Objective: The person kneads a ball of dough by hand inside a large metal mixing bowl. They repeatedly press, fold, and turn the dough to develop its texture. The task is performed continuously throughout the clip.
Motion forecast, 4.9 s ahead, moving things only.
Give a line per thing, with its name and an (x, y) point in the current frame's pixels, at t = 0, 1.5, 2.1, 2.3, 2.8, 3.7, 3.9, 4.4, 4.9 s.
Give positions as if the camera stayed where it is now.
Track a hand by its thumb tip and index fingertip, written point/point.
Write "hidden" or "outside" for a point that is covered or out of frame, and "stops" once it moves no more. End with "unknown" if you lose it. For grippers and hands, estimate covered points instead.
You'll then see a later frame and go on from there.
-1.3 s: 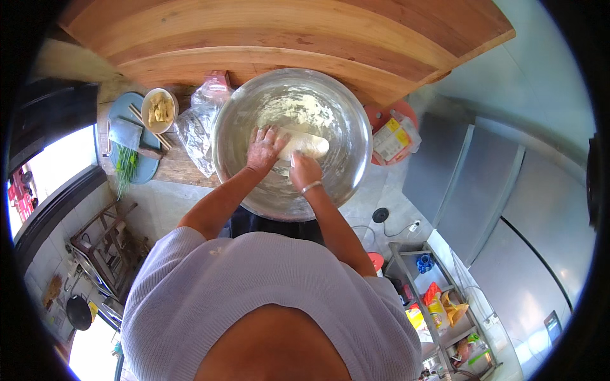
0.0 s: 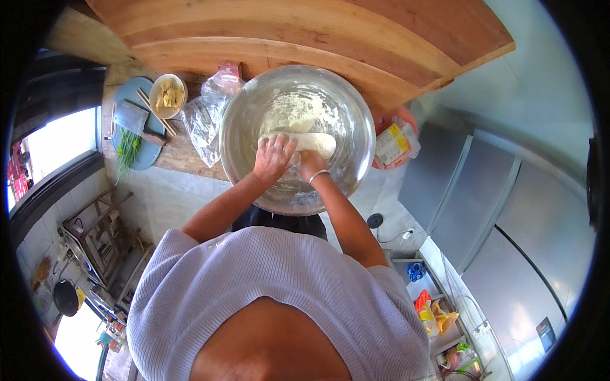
pale ball of dough: (301, 145) (297, 126) (300, 122) (300, 126) (302, 133) (293, 149) (293, 140) (295, 135) (293, 156)
left hand: (290, 167)/(293, 140) (291, 147)/(282, 136) (293, 143)/(281, 141) (281, 136)/(277, 133) (306, 107)/(295, 95) (281, 160)/(296, 126) (284, 139)/(293, 108) (293, 132)/(299, 105) (284, 156)/(295, 138)
right hand: (301, 163)/(300, 160) (295, 147)/(297, 145) (291, 131)/(292, 130) (308, 135)/(311, 137) (296, 115)/(300, 116) (295, 162)/(308, 135) (294, 145)/(308, 122) (307, 126)/(313, 111) (298, 159)/(306, 139)

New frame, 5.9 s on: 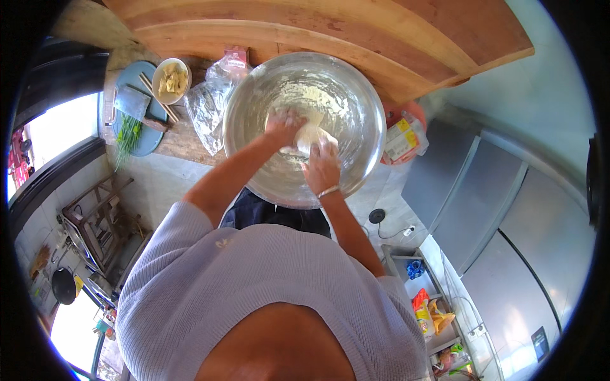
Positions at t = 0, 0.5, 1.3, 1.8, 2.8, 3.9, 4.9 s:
pale ball of dough: (306, 135) (308, 123) (305, 133) (301, 129) (306, 112) (304, 118) (303, 127)
left hand: (292, 150)/(306, 117) (292, 126)/(308, 99) (296, 155)/(303, 140) (285, 159)/(295, 141) (304, 139)/(282, 112) (308, 99)/(302, 83) (298, 109)/(312, 101)
right hand: (305, 161)/(316, 142) (300, 132)/(306, 132) (309, 163)/(313, 166) (304, 143)/(308, 143) (305, 118)/(307, 120) (329, 118)/(338, 115) (297, 129)/(297, 129)

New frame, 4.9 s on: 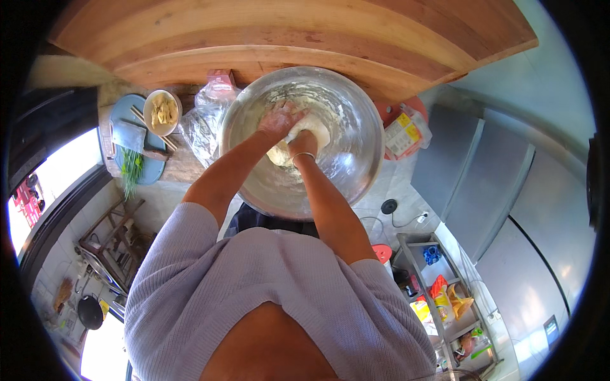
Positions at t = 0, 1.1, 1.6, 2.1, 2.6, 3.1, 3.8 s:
pale ball of dough: (300, 136) (293, 160) (297, 149) (292, 148) (301, 124) (303, 128) (296, 131)
left hand: (293, 120)/(306, 109) (279, 180)/(287, 169) (285, 153)/(299, 140) (281, 178)/(298, 154) (294, 135)/(293, 107) (296, 142)/(278, 129) (304, 105)/(289, 90)
right hand: (295, 139)/(296, 138) (302, 175)/(303, 174) (293, 165)/(295, 163) (298, 196)/(299, 181) (306, 174)/(309, 173) (298, 146)/(302, 146) (301, 119)/(303, 120)

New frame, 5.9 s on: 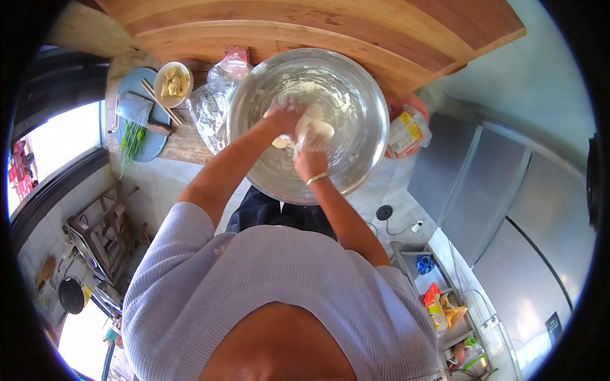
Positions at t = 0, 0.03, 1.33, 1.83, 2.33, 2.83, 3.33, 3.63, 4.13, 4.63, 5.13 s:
pale ball of dough: (305, 130) (304, 131) (294, 143) (295, 144) (312, 111) (309, 122) (309, 116) (309, 114) (311, 115) (312, 127) (305, 144)
left hand: (294, 141)/(304, 102) (293, 145)/(304, 109) (290, 150)/(303, 131) (293, 145)/(306, 129) (309, 108)/(306, 85) (309, 132)/(294, 110) (309, 134)/(286, 117) (301, 129)/(289, 122) (309, 101)/(296, 85) (306, 121)/(312, 115) (289, 158)/(304, 127)
right hand: (302, 142)/(310, 125) (301, 150)/(308, 131) (311, 155)/(316, 145) (314, 118)/(311, 111) (332, 125)/(333, 123) (319, 120)/(320, 119) (316, 113)/(317, 113) (312, 131)/(316, 123) (304, 118)/(309, 119) (336, 116)/(343, 113) (299, 164)/(317, 141)

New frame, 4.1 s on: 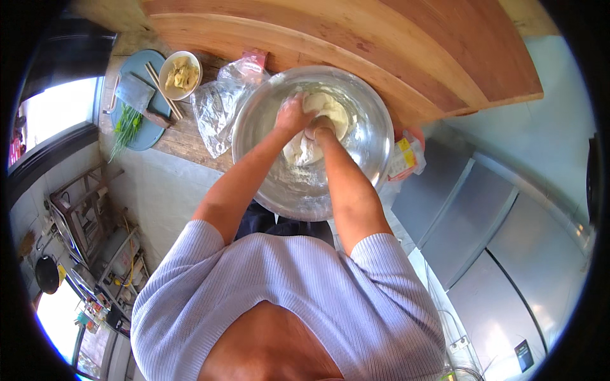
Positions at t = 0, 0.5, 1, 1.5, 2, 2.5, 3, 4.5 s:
pale ball of dough: (314, 129) (315, 142) (304, 158) (309, 132) (302, 145) (302, 135) (303, 138) (312, 131)
left hand: (315, 115)/(304, 96) (310, 135)/(317, 130) (287, 169)/(306, 141) (307, 121)/(308, 101) (290, 156)/(302, 124) (299, 138)/(313, 113) (299, 149)/(311, 112) (306, 151)/(292, 127)
right hand: (305, 130)/(310, 131) (340, 134)/(346, 131) (296, 177)/(317, 156) (312, 123)/(330, 121) (295, 169)/(310, 150) (304, 142)/(325, 121) (306, 146)/(316, 137) (310, 140)/(310, 139)

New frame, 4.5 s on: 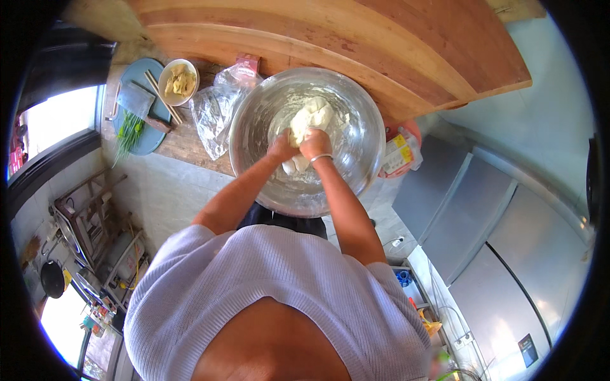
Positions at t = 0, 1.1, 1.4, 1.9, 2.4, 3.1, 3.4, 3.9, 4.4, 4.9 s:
pale ball of dough: (307, 131) (307, 131) (307, 140) (300, 150) (303, 136) (300, 150) (301, 137) (290, 165) (289, 166) (303, 121)
left hand: (302, 151)/(288, 128) (310, 116)/(300, 91) (303, 140)/(308, 126) (294, 162)/(310, 138) (309, 126)/(313, 102) (292, 161)/(302, 136) (298, 137)/(305, 111) (292, 171)/(300, 149) (292, 167)/(305, 153) (301, 119)/(297, 101)
right hand: (305, 140)/(305, 139) (295, 156)/(297, 151) (329, 143)/(338, 140) (296, 176)/(309, 153) (315, 129)/(322, 118) (307, 160)/(313, 138) (304, 138)/(318, 116) (300, 192)/(307, 172) (310, 132)/(311, 127) (328, 141)/(329, 142)

